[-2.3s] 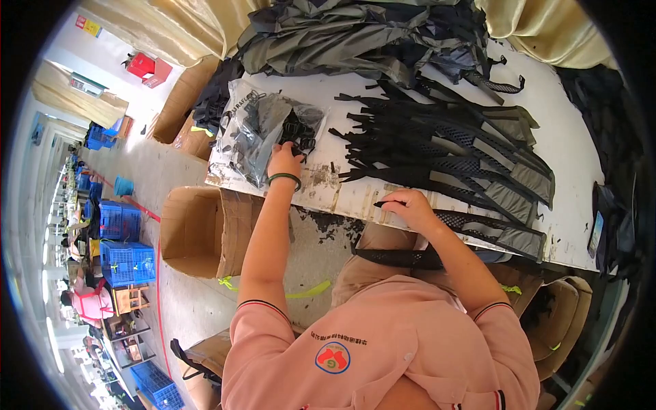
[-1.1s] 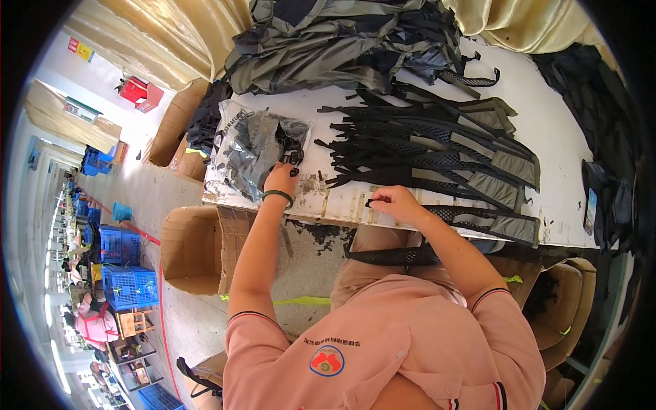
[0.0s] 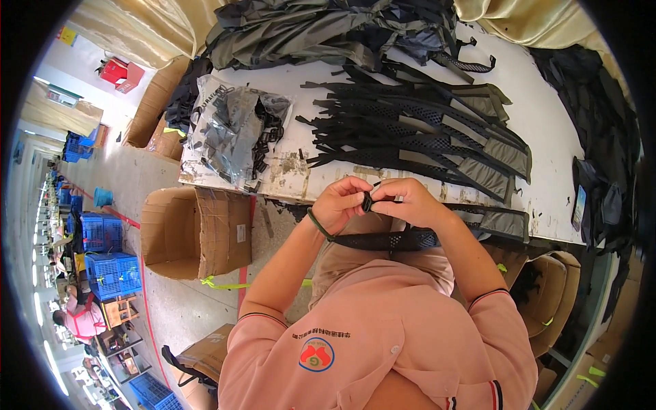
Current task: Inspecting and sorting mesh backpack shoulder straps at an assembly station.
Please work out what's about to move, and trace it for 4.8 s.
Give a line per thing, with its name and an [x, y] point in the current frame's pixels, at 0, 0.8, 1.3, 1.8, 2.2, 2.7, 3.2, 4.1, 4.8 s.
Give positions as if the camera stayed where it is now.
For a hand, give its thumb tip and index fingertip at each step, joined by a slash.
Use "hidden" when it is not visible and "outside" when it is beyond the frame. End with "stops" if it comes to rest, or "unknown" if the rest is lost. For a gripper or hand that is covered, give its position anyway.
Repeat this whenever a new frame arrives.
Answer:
black and grey mesh shoulder strap: [459, 215] [458, 207] [452, 201] [452, 202] [412, 232] [396, 240] stops
black and grey mesh shoulder strap: hidden hidden hidden hidden [428, 162] [442, 170] [436, 187] [449, 204] [455, 208]
small black plastic buckle: [367, 202] [370, 187] [379, 190] [379, 202] hidden hidden hidden hidden hidden
small black plastic buckle: hidden hidden hidden hidden hidden hidden hidden [275, 130] [337, 168]
left hand: [362, 196]/[366, 189] [367, 188]/[367, 186] [374, 201]/[369, 192] [379, 215]/[381, 204] [333, 234]/[326, 224] [376, 154]/[387, 142] [351, 181]/[343, 181] [285, 137]/[273, 128] [329, 162]/[334, 165]
right hand: [378, 209]/[374, 204] [380, 200]/[377, 193] [377, 202]/[390, 192] [384, 194]/[384, 195] [453, 136]/[461, 119] [461, 174]/[462, 167] [436, 195]/[436, 173] [360, 186]/[359, 181] [370, 184]/[366, 182]

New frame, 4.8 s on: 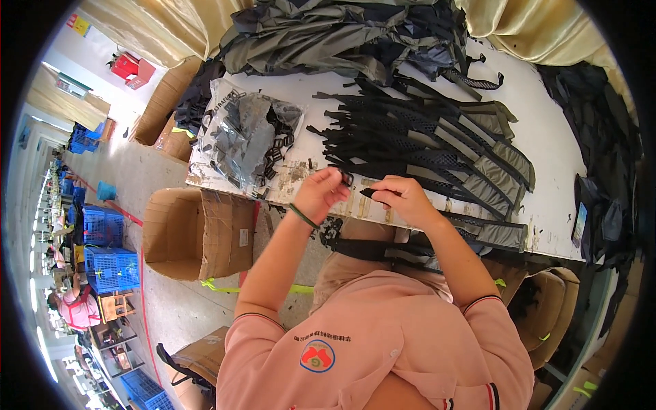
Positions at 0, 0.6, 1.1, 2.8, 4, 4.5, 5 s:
black and grey mesh shoulder strap: [458, 222] [467, 228] [462, 225] [403, 251] stops
black and grey mesh shoulder strap: hidden hidden hidden [435, 180] [450, 212] [462, 220] [463, 221]
small black plastic buckle: [345, 179] [373, 201] [378, 196] hidden hidden hidden hidden
small black plastic buckle: hidden hidden hidden hidden [289, 141] [359, 194] [371, 198]
left hand: [337, 173]/[342, 176] [364, 191]/[369, 197] [375, 188]/[375, 192] [380, 173]/[391, 172] [295, 146]/[288, 138] [349, 186]/[355, 186] [362, 187]/[373, 191]
right hand: [376, 196]/[373, 194] [385, 209]/[380, 204] [388, 200]/[386, 195] [463, 186]/[457, 178] [371, 201]/[371, 196] [384, 196]/[379, 195] [388, 202]/[383, 201]

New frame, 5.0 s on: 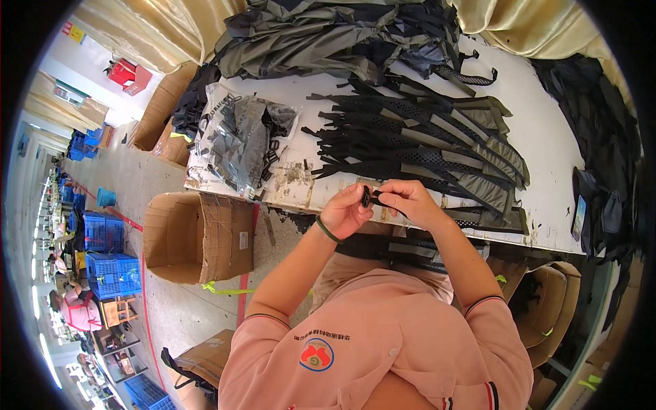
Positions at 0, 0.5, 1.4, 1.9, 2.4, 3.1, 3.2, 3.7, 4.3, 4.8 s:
black and grey mesh shoulder strap: [459, 217] [458, 218] [459, 216] [456, 210] [455, 212] [455, 210] [455, 210] [454, 210] [455, 210] [418, 246]
small black plastic buckle: [366, 197] [372, 203] [376, 206] [384, 200] [381, 195] [389, 203] [389, 207] [385, 206] [394, 206] hidden
left hand: [357, 186]/[368, 189] [367, 190]/[372, 195] [375, 192]/[376, 196] [383, 193]/[380, 194] [380, 189]/[376, 190] [384, 205]/[387, 200] [383, 206]/[387, 202] [391, 223]/[385, 201] [392, 225]/[388, 209] [344, 236]/[338, 231]
right hand: [383, 199]/[378, 199] [385, 210]/[379, 207] [387, 212]/[386, 205] [391, 211]/[393, 199] [386, 211]/[389, 202] [393, 213]/[398, 218] [394, 216]/[400, 220] [391, 209]/[396, 212] [401, 199]/[399, 201] [433, 167]/[437, 155]

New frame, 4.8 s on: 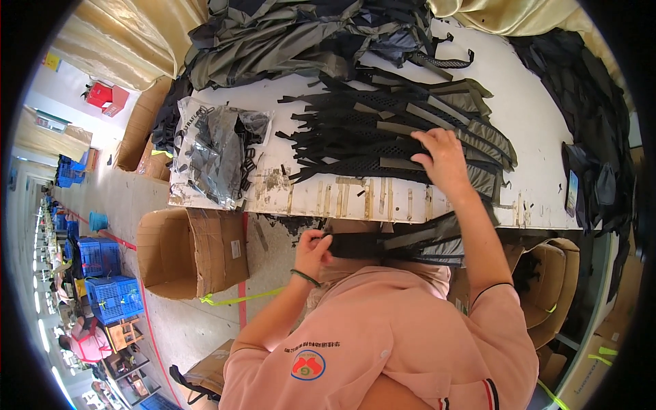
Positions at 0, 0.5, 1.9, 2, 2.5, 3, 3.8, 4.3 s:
black and grey mesh shoulder strap: [405, 242] [381, 250] [381, 250] [381, 250] [381, 250] hidden hidden hidden
black and grey mesh shoulder strap: [410, 166] [422, 188] [438, 211] [440, 212] [442, 227] [417, 246] [404, 249] [404, 249]
small black plastic buckle: hidden hidden [253, 146] [251, 151] [347, 183] [350, 186] [354, 192] [359, 195]
left hand: [331, 237]/[324, 232] [357, 176]/[362, 168] [257, 151]/[251, 146] [260, 150]/[255, 146] [347, 192]/[345, 178] [345, 195]/[346, 179] [345, 201]/[349, 190] [351, 196]/[353, 200]
right hand: [414, 158]/[417, 145] [421, 177]/[425, 173] [344, 196]/[344, 194] [345, 192]/[346, 194] [356, 187]/[353, 192] [359, 190]/[354, 190] [363, 197]/[360, 196] [371, 208]/[370, 203]

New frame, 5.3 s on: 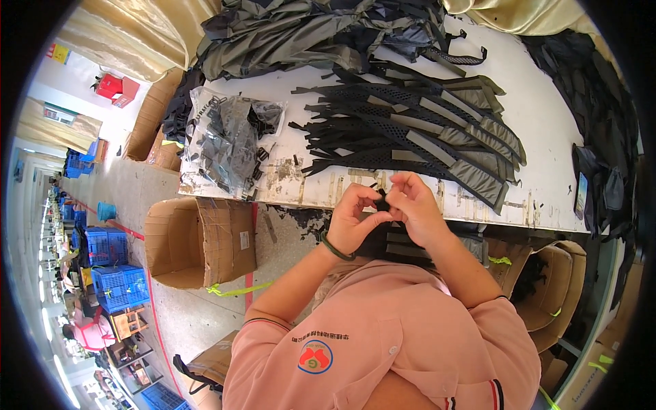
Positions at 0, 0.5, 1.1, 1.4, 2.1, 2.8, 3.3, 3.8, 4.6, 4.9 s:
black and grey mesh shoulder strap: [428, 148] [428, 148] [430, 191] [450, 196] [449, 204] [459, 222] [460, 220] [458, 222] [450, 208] [442, 203]
small black plastic buckle: [381, 202] [332, 231] hidden hidden hidden hidden hidden hidden hidden hidden
small black plastic buckle: hidden hidden hidden hidden [262, 151] [364, 188] [365, 187] [366, 190] [376, 192] [372, 188]
left hand: [386, 211]/[380, 200] [341, 237]/[332, 223] [354, 166]/[354, 163] [359, 190]/[352, 191] [270, 155]/[263, 146] [361, 192]/[357, 182] [362, 196]/[360, 189] [359, 198]/[357, 193] [366, 188]/[363, 190] [371, 202]/[367, 196]
right hand: [392, 193]/[395, 186] [429, 152]/[435, 144] [462, 198]/[464, 191] [391, 198]/[386, 174] [366, 189]/[362, 185] [373, 194]/[370, 199] [376, 191]/[373, 192] [375, 196]/[373, 193] [377, 204]/[383, 192] [372, 199]/[385, 187]

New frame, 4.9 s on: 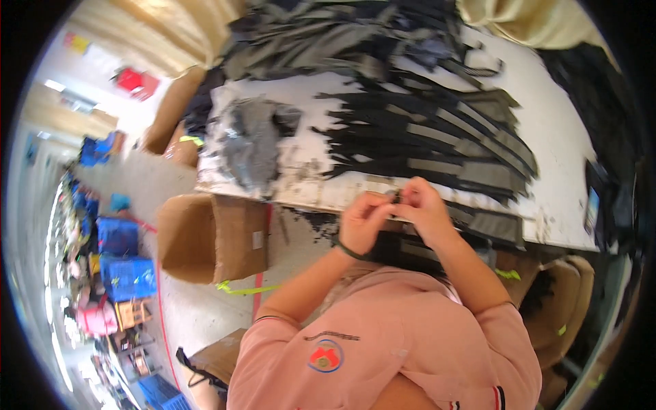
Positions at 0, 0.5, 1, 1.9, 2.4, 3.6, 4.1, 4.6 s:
black and grey mesh shoulder strap: [461, 217] [483, 232] [469, 224] [468, 226] [422, 251] [410, 252] stops
black and grey mesh shoulder strap: [435, 168] [435, 168] [435, 168] [435, 168] [435, 168] [464, 210] [472, 213] [475, 221]
small black plastic buckle: [396, 198] [409, 212] [400, 207] hidden hidden hidden hidden hidden
small black plastic buckle: hidden hidden hidden hidden hidden [292, 133] [344, 167] [384, 199]
left hand: [394, 211]/[391, 205] [409, 218]/[408, 209] [399, 226]/[397, 213] [398, 238]/[400, 227] [351, 242]/[336, 239] [296, 141]/[293, 134] [339, 166]/[339, 161] [376, 194]/[385, 195]
right hand: [395, 209]/[408, 197] [420, 201]/[413, 196] [410, 207]/[402, 199] [393, 208]/[392, 212] [447, 178]/[448, 160] [387, 207]/[384, 201] [395, 193]/[391, 193] [403, 203]/[396, 204]

